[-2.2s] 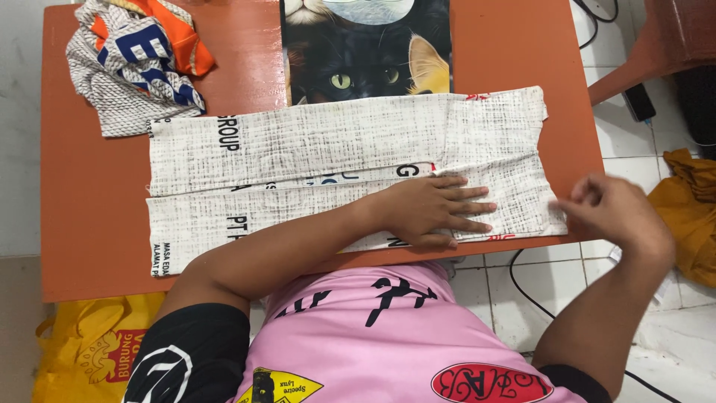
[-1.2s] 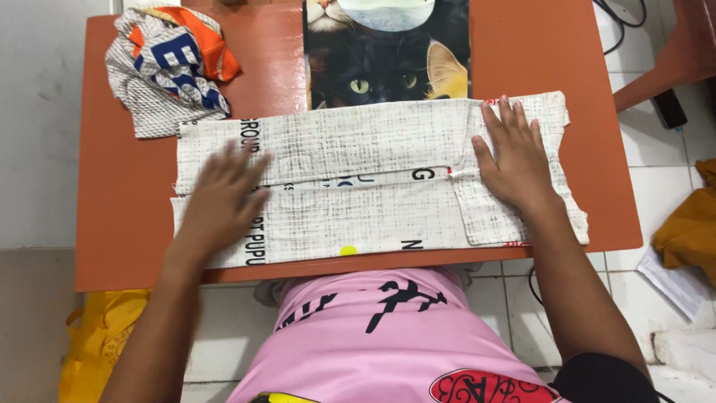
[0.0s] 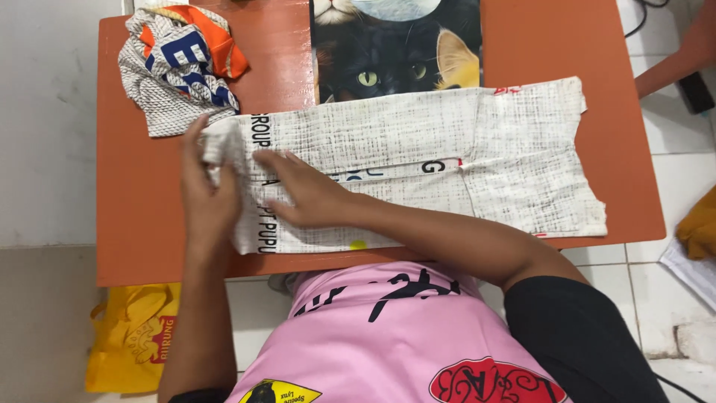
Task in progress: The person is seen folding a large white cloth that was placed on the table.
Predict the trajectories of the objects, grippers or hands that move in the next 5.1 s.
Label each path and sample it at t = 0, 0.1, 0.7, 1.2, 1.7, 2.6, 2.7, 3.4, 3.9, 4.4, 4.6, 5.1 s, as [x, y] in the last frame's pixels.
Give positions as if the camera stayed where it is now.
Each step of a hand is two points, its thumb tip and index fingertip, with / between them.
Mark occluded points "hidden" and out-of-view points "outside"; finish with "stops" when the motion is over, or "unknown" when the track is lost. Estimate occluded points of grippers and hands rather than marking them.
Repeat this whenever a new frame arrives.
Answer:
white printed cloth shirt: [403, 168] [414, 167] [442, 163] [438, 159] [435, 160] [430, 162] [431, 163] [434, 157] [426, 160] [422, 161] [419, 160] [409, 160]
left hand: [227, 163]/[205, 117] [255, 155]/[238, 109] [325, 168]/[323, 115] [298, 95]/[298, 87] [281, 103]/[281, 103] [307, 112]/[287, 104] [310, 114]/[285, 106] [313, 121]/[284, 103] [309, 126]/[279, 108] [309, 119]/[276, 105] [307, 109]/[272, 104] [276, 86]/[264, 77]
right hand: [260, 205]/[254, 154] [283, 169]/[273, 134] [329, 139]/[305, 151] [313, 159]/[298, 164] [317, 165]/[303, 160] [323, 166]/[318, 106] [321, 161]/[324, 103] [333, 152]/[342, 123] [305, 178]/[316, 164] [289, 253]/[293, 244] [285, 252]/[290, 243] [280, 249]/[279, 240]

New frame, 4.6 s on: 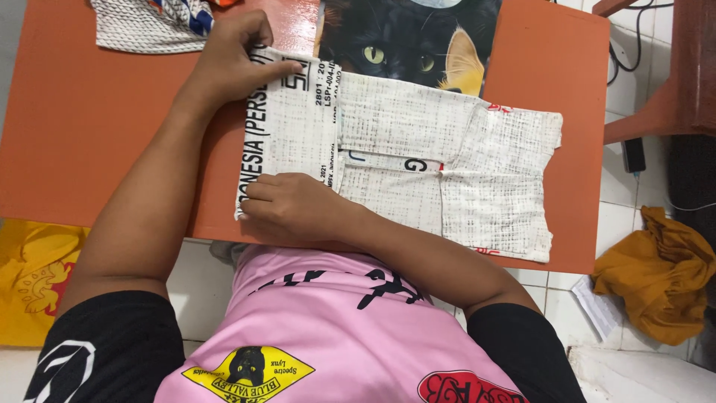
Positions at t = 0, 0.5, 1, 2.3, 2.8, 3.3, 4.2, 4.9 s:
white printed cloth shirt: [401, 161] [394, 159] [397, 162] [394, 186] [407, 155] [416, 151] [392, 158] [393, 157]
left hand: [298, 74]/[260, 56] [275, 37]/[264, 22] [284, 46]/[274, 31] [306, 74]/[301, 50] [309, 70]/[295, 58] [306, 81]/[286, 62] [308, 83]/[290, 64] [305, 79]/[285, 62]
right hand: [246, 226]/[255, 216] [245, 221]/[245, 211] [252, 232]/[244, 216] [337, 121]/[334, 118] [318, 113]/[322, 103] [332, 115]/[348, 113] [312, 231]/[309, 216] [304, 237]/[289, 234]

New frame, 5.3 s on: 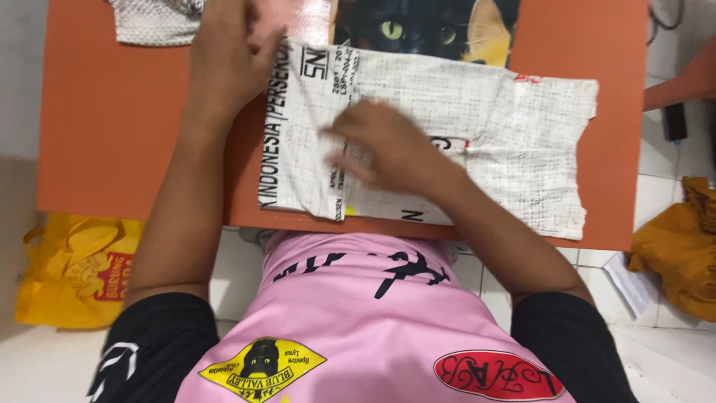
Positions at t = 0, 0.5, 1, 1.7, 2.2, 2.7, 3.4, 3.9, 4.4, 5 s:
white printed cloth shirt: [442, 140] [435, 117] [411, 140] [421, 140] [420, 138] [422, 138] [430, 135] stops
left hand: [284, 41]/[264, 20] [279, 123]/[261, 132] [281, 121]/[259, 128] [283, 41]/[261, 41] [278, 15]/outside [270, 14]/[270, 3] unknown
right hand: [330, 161]/[324, 132] [344, 72]/[353, 49] [345, 47]/[349, 42] [317, 142]/[320, 76] [315, 139]/[320, 70] [315, 139]/[320, 73] [315, 141]/[314, 81] [312, 141]/[312, 80] [317, 140]/[317, 80] [317, 140]/[318, 79]

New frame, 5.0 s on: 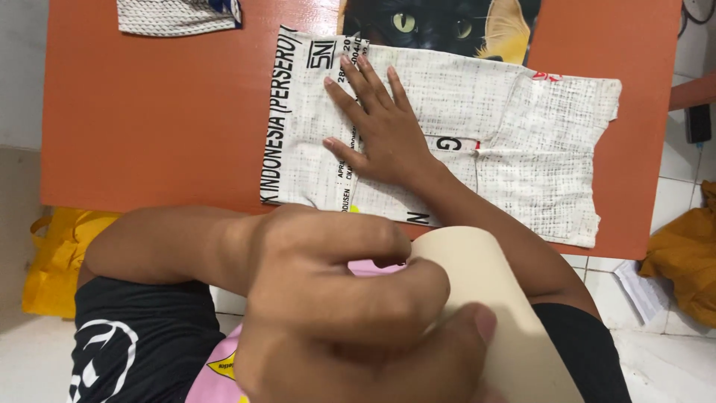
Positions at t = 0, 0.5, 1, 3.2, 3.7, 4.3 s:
left hand: [453, 308]/[456, 294] [459, 319]/[484, 348] [456, 320]/[470, 328] outside [326, 21]/[295, 28] outside/[282, 25]
right hand: [326, 143]/[328, 81] [326, 143]/[327, 82] [325, 143]/[327, 83] [330, 143]/[333, 82] [394, 73]/[459, 12] [363, 120]/[358, 102]

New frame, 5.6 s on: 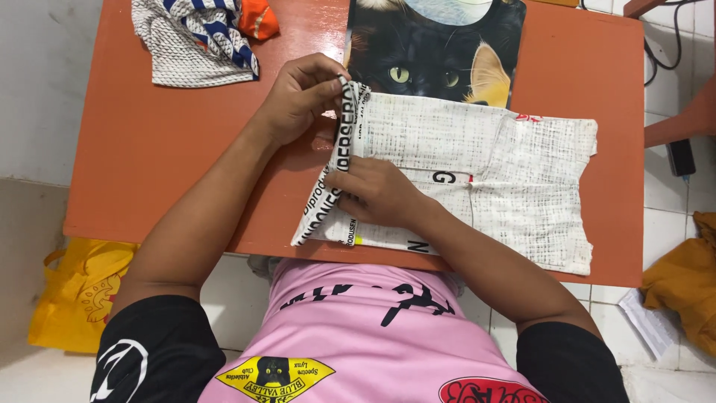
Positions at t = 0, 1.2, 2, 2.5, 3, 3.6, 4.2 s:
white printed cloth shirt: [453, 179] [433, 178] [438, 176] [418, 179] [423, 179] stops
left hand: [340, 86]/[346, 82] [290, 49]/[288, 45] [334, 58]/[336, 53] [311, 62]/[314, 61] [325, 66]/[330, 65] [327, 76]/[351, 66] [343, 93]/[350, 92]
right hand: [342, 200]/[328, 183] [285, 214]/[301, 191] [326, 187]/[326, 200] [306, 196]/[297, 206] [312, 188]/[304, 165] [324, 158]/[310, 158] [335, 145]/[323, 143]

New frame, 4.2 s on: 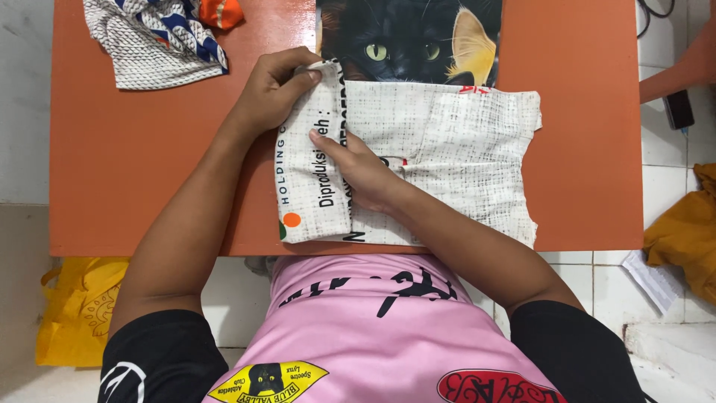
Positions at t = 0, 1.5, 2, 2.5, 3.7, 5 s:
white printed cloth shirt: [408, 163] [428, 158] [457, 164] [459, 163] [438, 156] [406, 155]
left hand: [316, 76]/[324, 74] [358, 83]/[361, 75] [384, 84]/[372, 84] [396, 92]/[378, 90] [415, 55]/[403, 57] [368, 72]/[346, 69]
right hand: [313, 134]/[302, 132] [488, 141]/[456, 134] [528, 149]/[498, 145] [523, 145]/[520, 130] [342, 259]/[344, 238] [484, 56]/[496, 85]

